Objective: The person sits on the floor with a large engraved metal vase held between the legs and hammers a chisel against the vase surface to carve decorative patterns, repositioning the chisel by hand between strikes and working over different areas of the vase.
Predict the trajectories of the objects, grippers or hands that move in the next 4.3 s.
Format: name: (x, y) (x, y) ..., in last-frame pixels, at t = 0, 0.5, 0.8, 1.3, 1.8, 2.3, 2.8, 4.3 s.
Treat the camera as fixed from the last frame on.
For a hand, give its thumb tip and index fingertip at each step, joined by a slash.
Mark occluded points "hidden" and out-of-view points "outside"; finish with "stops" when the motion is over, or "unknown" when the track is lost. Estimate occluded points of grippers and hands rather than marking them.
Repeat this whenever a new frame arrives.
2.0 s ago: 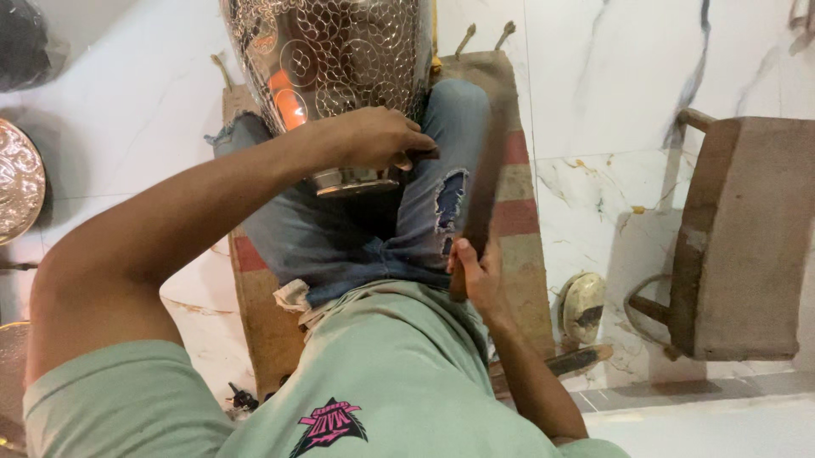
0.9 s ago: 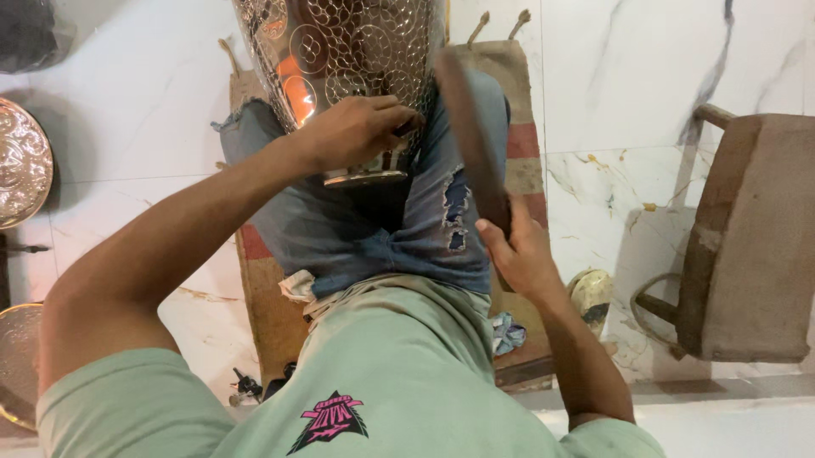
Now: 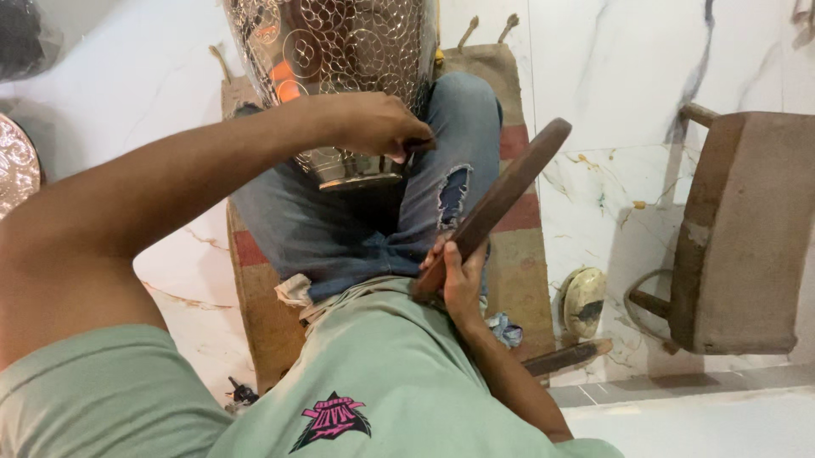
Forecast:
dark wooden striking stick: (494, 207) (487, 199) (500, 153) (438, 88) (478, 114) (506, 99) (454, 107) (429, 101)
small dark metal chisel: (414, 145) (415, 153) (404, 131) (362, 127) (399, 113) (402, 121) (360, 129) (356, 142)
left hand: (407, 166)/(428, 149) (401, 167)/(421, 156) (400, 149)/(422, 126) (381, 138)/(370, 111) (399, 132)/(414, 97) (400, 134)/(421, 103) (374, 129)/(362, 107) (363, 132)/(356, 120)
right hand: (454, 243)/(459, 235) (446, 243)/(455, 228) (473, 210)/(475, 208) (449, 168)/(471, 82) (495, 173)/(508, 107) (487, 155)/(531, 96) (511, 126)/(434, 86) (462, 100)/(364, 87)

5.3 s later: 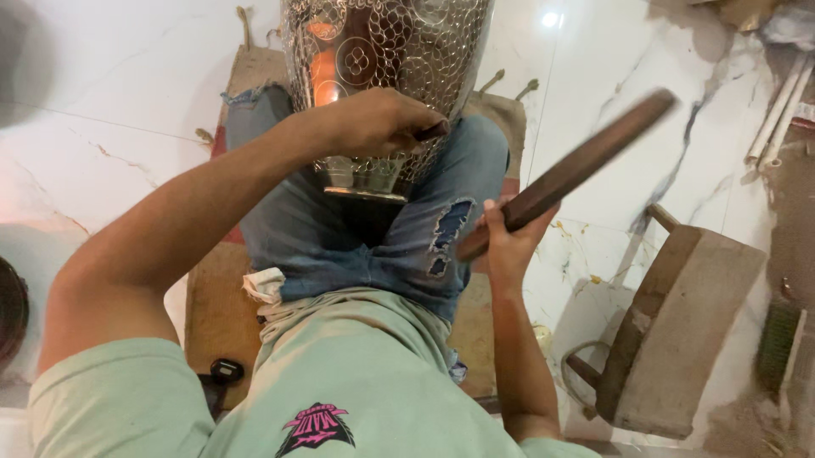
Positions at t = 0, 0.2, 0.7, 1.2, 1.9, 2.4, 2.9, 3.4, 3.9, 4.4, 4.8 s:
dark wooden striking stick: (563, 176) (533, 142) (483, 111) (462, 143) (411, 124) (482, 71) (483, 109) (466, 177) (489, 176) (487, 119) (443, 117)
small dark metal chisel: (425, 131) (420, 127) (374, 118) (356, 153) (347, 153) (367, 125) (386, 118) (425, 136) (432, 148) (384, 116) (348, 146)
left hand: (420, 152)/(443, 126) (414, 150)/(435, 124) (389, 129)/(380, 100) (376, 146)/(359, 134) (365, 141)/(351, 129) (384, 133)/(375, 109) (397, 137)/(396, 113) (415, 156)/(439, 133) (418, 162)/(448, 145) (398, 128)/(396, 97) (372, 133)/(357, 126)
right hand: (498, 202)/(560, 178) (489, 188)/(546, 144) (520, 138)/(465, 74) (489, 145)/(399, 105) (455, 135)/(367, 84) (478, 116)/(498, 31) (511, 151)/(487, 76) (445, 227)/(482, 180) (460, 215)/(512, 179) (518, 150)/(480, 88) (465, 126)/(375, 84)

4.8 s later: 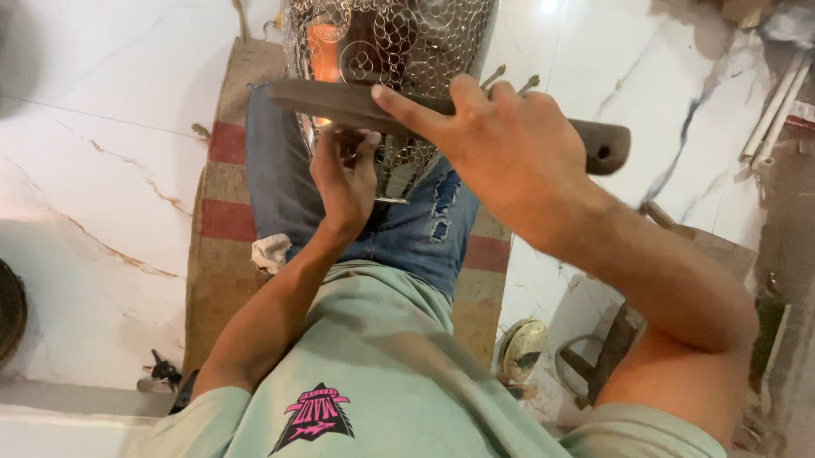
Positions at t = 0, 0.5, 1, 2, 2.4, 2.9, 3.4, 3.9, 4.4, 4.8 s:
dark wooden striking stick: (448, 122) (464, 126) (467, 102) (472, 183) (542, 184) (488, 101) (435, 90) (501, 119) (486, 136) (455, 190)
small dark metal chisel: (349, 145) (351, 156) (382, 116) (433, 140) (433, 135) (386, 113) (350, 141) (376, 117) (411, 129) (431, 139)
left hand: (374, 131)/(358, 125) (374, 133)/(354, 121) (397, 132)/(392, 109) (417, 155)/(443, 142) (424, 154)/(448, 134) (399, 126)/(393, 101) (373, 130)/(355, 122) (396, 122)/(389, 99) (411, 150)/(424, 122) (416, 155)/(442, 137)
right hand: (469, 131)/(381, 89) (477, 119)/(386, 92) (508, 143)/(465, 67) (448, 224)/(493, 184) (476, 206)/(525, 184) (514, 136)/(500, 69) (472, 106)/(407, 64) (515, 133)/(460, 70) (480, 183)/(516, 125) (441, 223)/(482, 183)

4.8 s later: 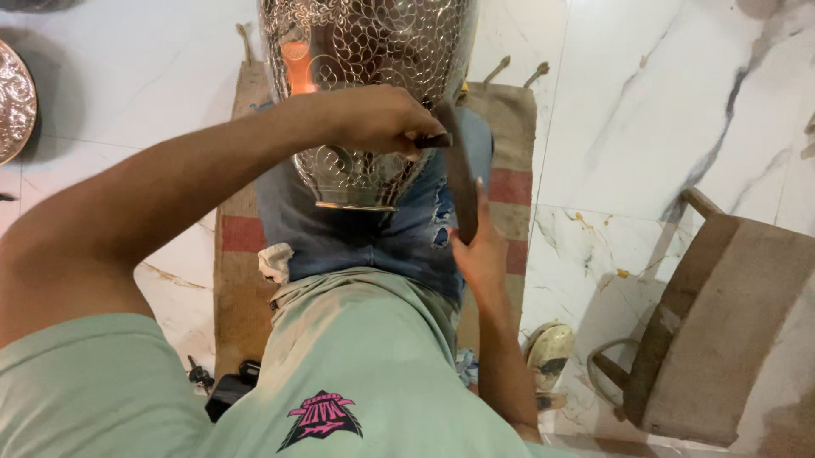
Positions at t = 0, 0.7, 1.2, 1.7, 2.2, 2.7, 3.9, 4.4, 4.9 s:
dark wooden striking stick: (462, 191) (493, 138) (474, 114) (423, 83) (484, 139) (468, 189) (490, 185) (480, 130) (452, 85)
small dark metal chisel: (428, 141) (397, 115) (341, 143) (356, 126) (406, 128) (185, 67) (231, 168) (368, 121) (371, 112)
left hand: (413, 159)/(440, 138) (399, 135)/(408, 101) (362, 135)/(344, 119) (375, 132)/(364, 116) (405, 148)/(419, 115) (200, 60)/(182, 47) (236, 150)/(226, 153) (388, 132)/(381, 96) (383, 124)/(377, 94)
right hand: (451, 226)/(490, 182) (502, 164)/(532, 95) (487, 122)/(419, 66) (482, 127)/(430, 48) (485, 178)/(525, 113) (436, 222)/(471, 182) (471, 197)/(493, 175) (484, 185)/(504, 117) (475, 105)/(425, 30)

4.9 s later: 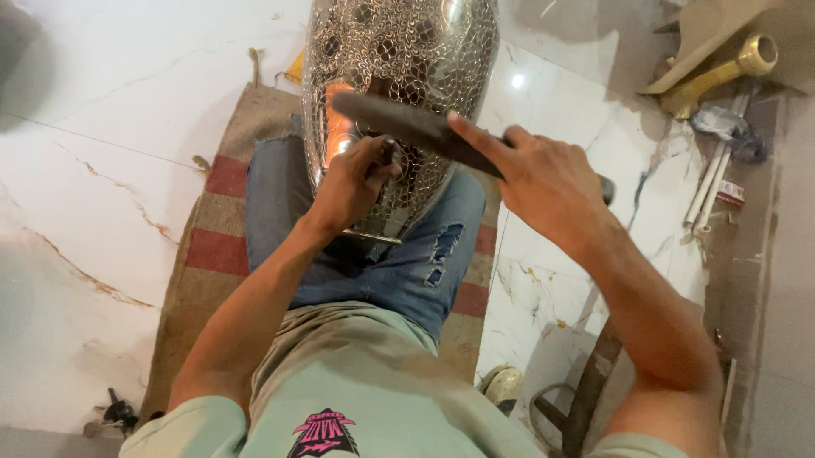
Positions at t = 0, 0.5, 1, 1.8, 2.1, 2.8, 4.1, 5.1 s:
dark wooden striking stick: (469, 146) (446, 176) (466, 153) (462, 154) (474, 162) (462, 209) (459, 248) (471, 264)
small dark metal chisel: (382, 154) (355, 199) (350, 184) (371, 168) (394, 155) (381, 148) (420, 197) (420, 205)
left hand: (391, 166)/(392, 140) (369, 180)/(360, 175) (368, 170)/(357, 165) (388, 159)/(380, 150) (403, 171)/(406, 151) (396, 163)/(392, 130) (407, 212)/(430, 202) (409, 217)/(426, 212)
right hand: (481, 166)/(459, 100) (446, 175)/(359, 145) (484, 159)/(413, 120) (473, 150)/(411, 107) (503, 195)/(481, 136) (444, 249)/(486, 200) (418, 272)/(463, 255) (417, 270)/(442, 264)

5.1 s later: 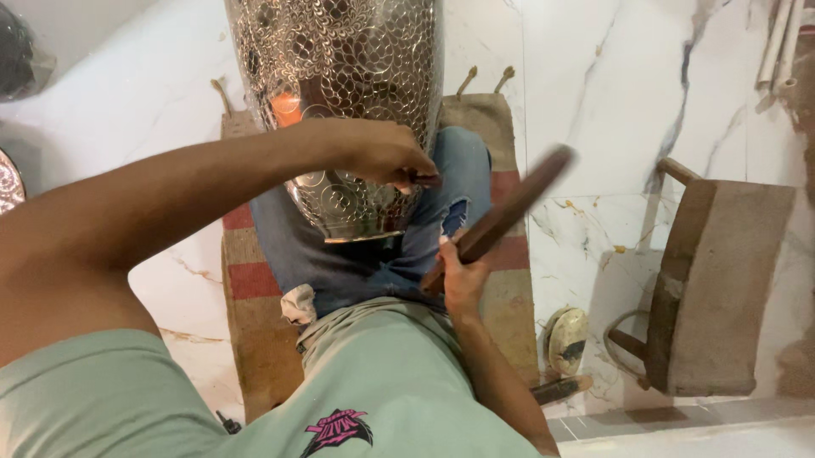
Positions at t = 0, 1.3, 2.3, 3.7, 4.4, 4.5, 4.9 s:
dark wooden striking stick: (497, 219) (462, 127) (459, 179) (478, 154) (429, 91) (409, 81) (456, 74)
small dark metal chisel: (420, 179) (343, 153) (405, 162) (336, 101) (331, 151) (336, 143) (370, 130)
left hand: (411, 196)/(429, 184) (365, 154)/(348, 134) (399, 181)/(418, 156) (366, 116)/(355, 84) (356, 143)/(338, 133) (361, 141)/(345, 126) (382, 149)/(382, 117)
right hand: (442, 241)/(466, 227) (470, 161)/(470, 94) (462, 219)/(484, 173) (469, 204)/(498, 142) (445, 116)/(415, 33) (471, 110)/(401, 52) (480, 134)/(458, 67)

